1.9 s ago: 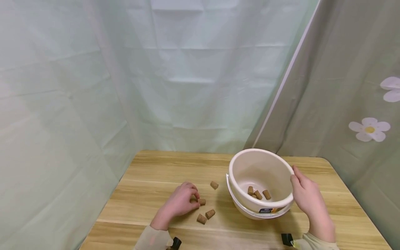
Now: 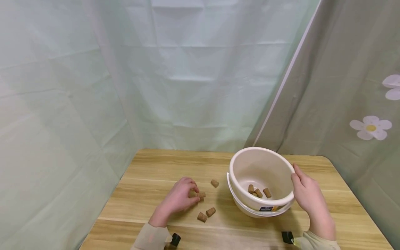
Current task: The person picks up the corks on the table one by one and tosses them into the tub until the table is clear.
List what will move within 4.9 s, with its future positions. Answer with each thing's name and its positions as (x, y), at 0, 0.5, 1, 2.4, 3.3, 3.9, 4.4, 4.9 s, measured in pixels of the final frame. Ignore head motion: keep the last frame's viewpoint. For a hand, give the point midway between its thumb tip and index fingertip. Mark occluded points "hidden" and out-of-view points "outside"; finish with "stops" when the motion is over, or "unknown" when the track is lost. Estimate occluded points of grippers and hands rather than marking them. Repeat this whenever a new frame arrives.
brown cork: (201, 195) (201, 191) (202, 188) (207, 179) (220, 172) (233, 173) (237, 174) (240, 175)
left hand: (192, 197) (192, 193) (193, 190) (199, 181) (211, 176) (225, 176) (229, 177) (232, 178)

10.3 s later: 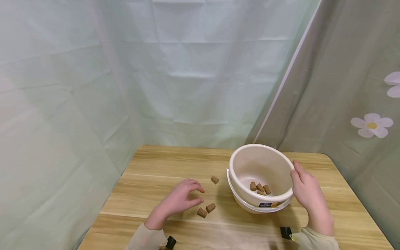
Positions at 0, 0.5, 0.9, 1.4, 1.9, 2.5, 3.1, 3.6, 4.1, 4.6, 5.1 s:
left hand: (196, 198) (198, 203) (197, 204) (197, 210) (195, 212) (193, 214) (192, 214) (192, 214) (191, 213) (193, 211) (194, 207)

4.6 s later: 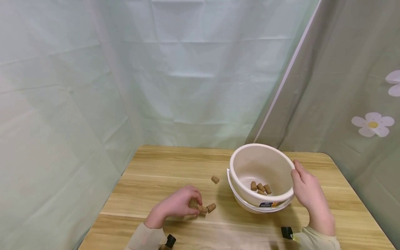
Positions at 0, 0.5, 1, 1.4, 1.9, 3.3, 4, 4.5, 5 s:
brown cork: (202, 209) (204, 205) (204, 199) (205, 194) (208, 191) (221, 177) (230, 169) (238, 167) (245, 165)
left hand: (193, 211) (194, 207) (195, 201) (196, 197) (199, 194) (212, 179) (221, 171) (229, 168) (236, 167)

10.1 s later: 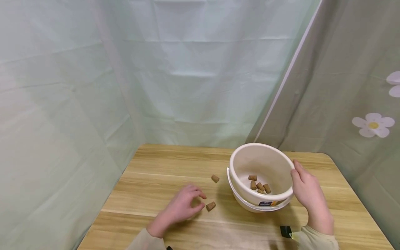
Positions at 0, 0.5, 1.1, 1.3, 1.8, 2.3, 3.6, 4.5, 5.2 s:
left hand: (198, 203) (201, 204) (205, 203) (206, 205) (206, 206) (205, 207) (202, 209) (202, 208) (201, 202)

